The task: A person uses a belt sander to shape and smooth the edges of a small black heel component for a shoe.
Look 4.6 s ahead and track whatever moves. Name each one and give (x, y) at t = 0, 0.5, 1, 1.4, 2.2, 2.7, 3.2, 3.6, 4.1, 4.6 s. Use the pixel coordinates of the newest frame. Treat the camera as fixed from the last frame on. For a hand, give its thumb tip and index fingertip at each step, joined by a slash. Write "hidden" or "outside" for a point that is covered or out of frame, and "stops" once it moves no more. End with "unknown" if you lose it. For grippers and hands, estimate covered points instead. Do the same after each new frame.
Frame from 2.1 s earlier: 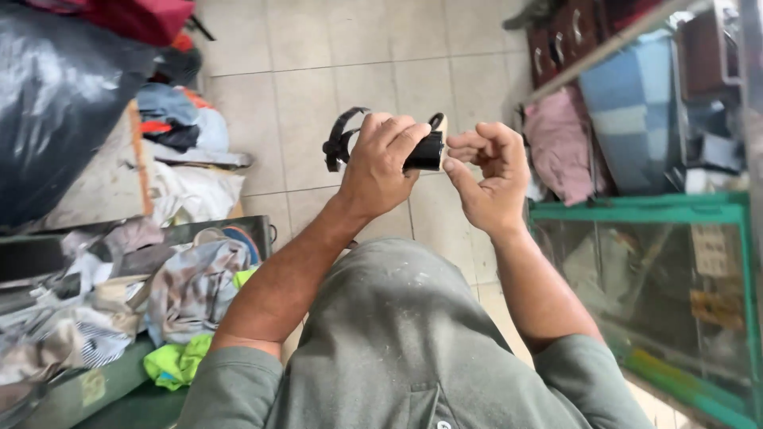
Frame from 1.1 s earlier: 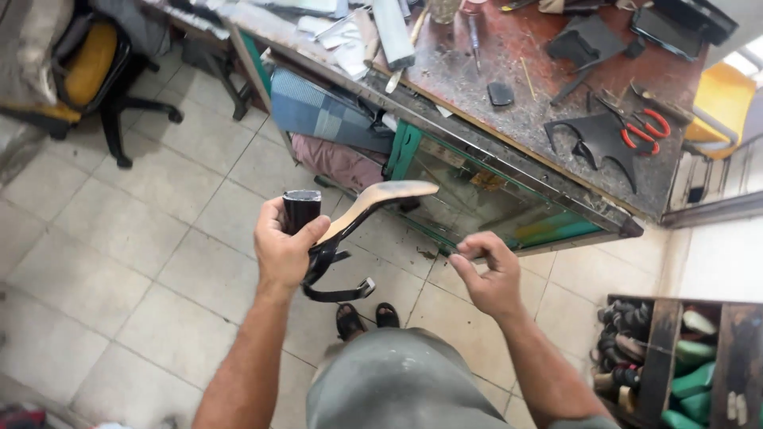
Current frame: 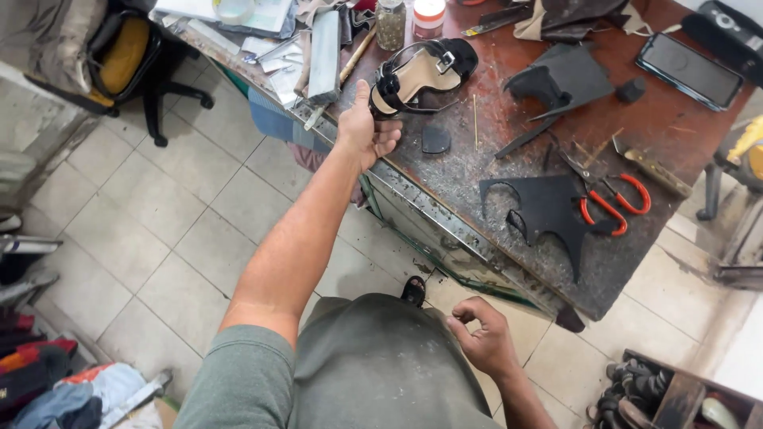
black block-heeled sandal: (420, 77) (402, 88) hidden hidden hidden hidden hidden hidden hidden hidden
left hand: (361, 79)/(390, 111) (348, 263)/(334, 257) outside outside outside outside outside outside outside outside
right hand: (449, 318)/(455, 321) (393, 339)/(395, 332) outside outside outside outside outside outside outside outside

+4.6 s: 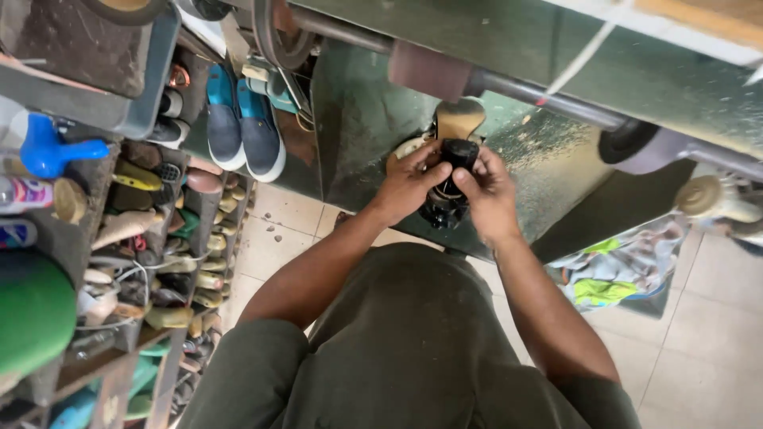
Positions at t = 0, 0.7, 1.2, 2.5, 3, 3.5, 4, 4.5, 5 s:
black block-heeled sandal: (454, 157) (373, 121) (376, 122) (386, 123) (378, 121) (376, 121) (382, 121) stops
left hand: (447, 163)/(439, 139) (397, 118)/(401, 91) (396, 116)/(399, 89) (403, 110)/(401, 89) (397, 117)/(399, 89) (397, 119)/(398, 90) (398, 116)/(398, 89) (402, 112)/(402, 90) (404, 109)/(404, 89)
right hand: (456, 167)/(469, 143) (395, 117)/(417, 96) (395, 116)/(417, 93) (407, 110)/(422, 100) (395, 116)/(418, 92) (396, 116)/(419, 93) (402, 115)/(422, 95) (409, 112)/(425, 99) (409, 111)/(425, 101)

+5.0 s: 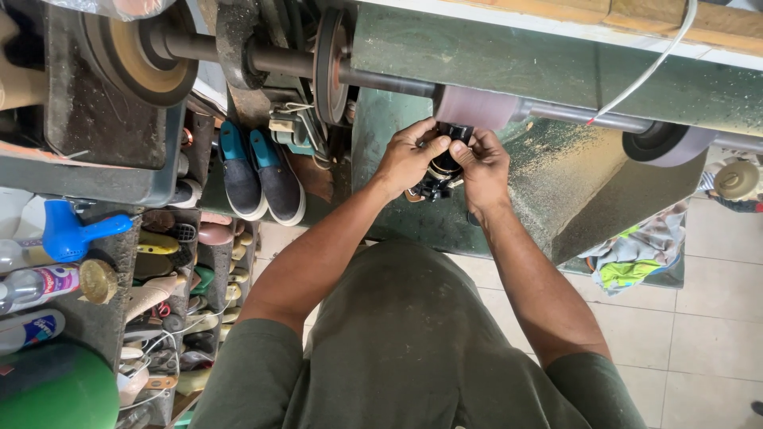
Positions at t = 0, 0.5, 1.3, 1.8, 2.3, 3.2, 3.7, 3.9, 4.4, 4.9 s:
black block-heeled sandal: (447, 156) (449, 157) (451, 158) (448, 157) (446, 157) (468, 176) (502, 175) (499, 168) (503, 160) (504, 157)
left hand: (447, 140)/(440, 122) (447, 146)/(440, 124) (446, 150)/(442, 124) (447, 146)/(440, 124) (446, 141)/(441, 120) (442, 190)/(445, 162) (483, 182)/(473, 152) (481, 174)/(472, 146) (482, 165)/(470, 142) (482, 165)/(470, 142)
right hand: (454, 141)/(465, 130) (453, 145)/(467, 127) (453, 150)/(468, 126) (453, 145)/(464, 128) (452, 141)/(463, 129) (513, 197)/(566, 173) (546, 182)/(579, 154) (574, 177)/(584, 143) (571, 159)/(587, 137) (569, 154)/(584, 133)

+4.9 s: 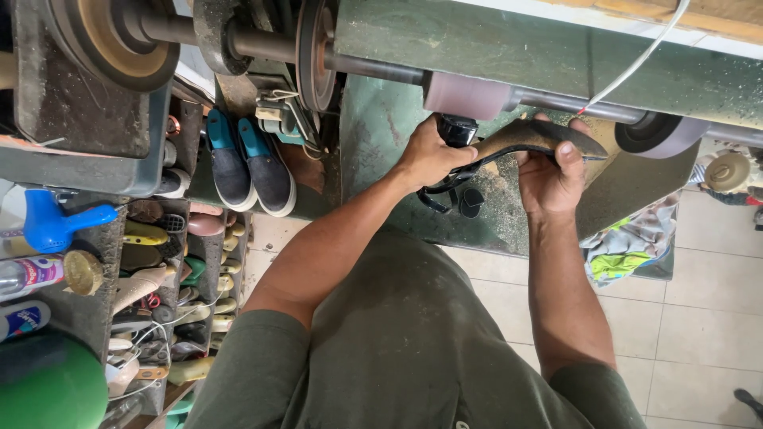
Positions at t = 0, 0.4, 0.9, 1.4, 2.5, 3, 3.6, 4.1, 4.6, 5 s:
black block-heeled sandal: (495, 148) (493, 145) (492, 142) (493, 146) (460, 182) (453, 172) (451, 184) (441, 201) (439, 181) (442, 176)
left hand: (472, 155)/(461, 131) (470, 152)/(460, 132) (470, 150)/(458, 134) (471, 154)/(461, 132) (466, 154)/(470, 140) (467, 146)/(465, 127) (458, 160)/(461, 145) (450, 173)/(448, 143) (453, 155)/(446, 132) (459, 150)/(444, 147)
right hand: (561, 145)/(576, 124) (558, 137)/(571, 121) (558, 131)/(571, 116) (563, 147)/(580, 124) (473, 195)/(483, 185) (468, 182)/(473, 168) (460, 201)/(469, 181) (448, 165)/(452, 141) (450, 138)/(458, 117) (452, 139)/(456, 118)

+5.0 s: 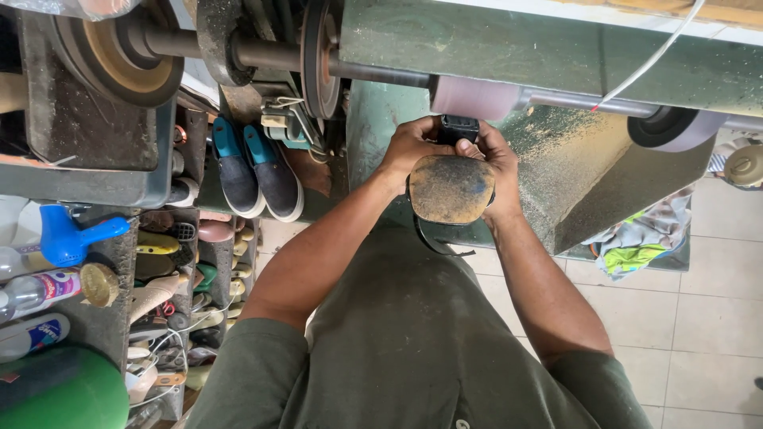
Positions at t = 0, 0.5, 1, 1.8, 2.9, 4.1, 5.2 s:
black block-heeled sandal: (452, 178) (452, 181) (450, 170) (448, 173) (441, 166) (456, 183) (441, 156)
left hand: (469, 151)/(453, 148) (472, 149)/(445, 148) (462, 141)/(452, 134) (464, 144)/(454, 134) (453, 142)/(447, 127) (474, 152)/(461, 136) (450, 129)/(445, 116)
right hand: (461, 139)/(464, 118) (460, 140)/(465, 121) (459, 133)/(462, 124) (460, 131)/(463, 125) (453, 133)/(455, 129) (467, 138)/(472, 123) (450, 125)/(451, 126)

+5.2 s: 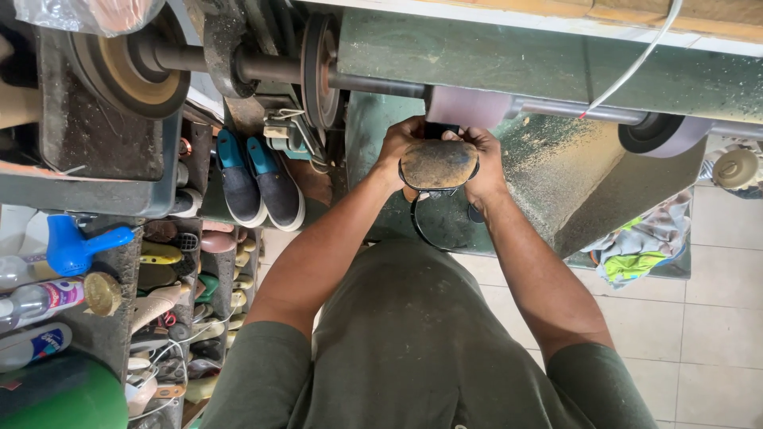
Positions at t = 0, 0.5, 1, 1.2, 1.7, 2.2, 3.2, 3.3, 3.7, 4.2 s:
black block-heeled sandal: (438, 163) (460, 166) (461, 193) (453, 196) (440, 178) (447, 176) (448, 177) (447, 177) (446, 187) (466, 201)
left hand: (445, 138)/(441, 125) (466, 142)/(457, 128) (470, 160)/(464, 141) (468, 163)/(459, 137) (451, 153)/(444, 131) (457, 149)/(450, 138) (458, 148)/(449, 137) (456, 147)/(448, 131) (452, 156)/(448, 132) (433, 183)/(422, 157)
right hand: (445, 134)/(447, 135) (465, 135)/(467, 131) (466, 148)/(468, 130) (462, 151)/(466, 130) (447, 140)/(449, 128) (455, 137)/(455, 128) (461, 143)/(462, 139) (459, 143)/(460, 138) (458, 148)/(461, 139) (518, 256)/(517, 199)

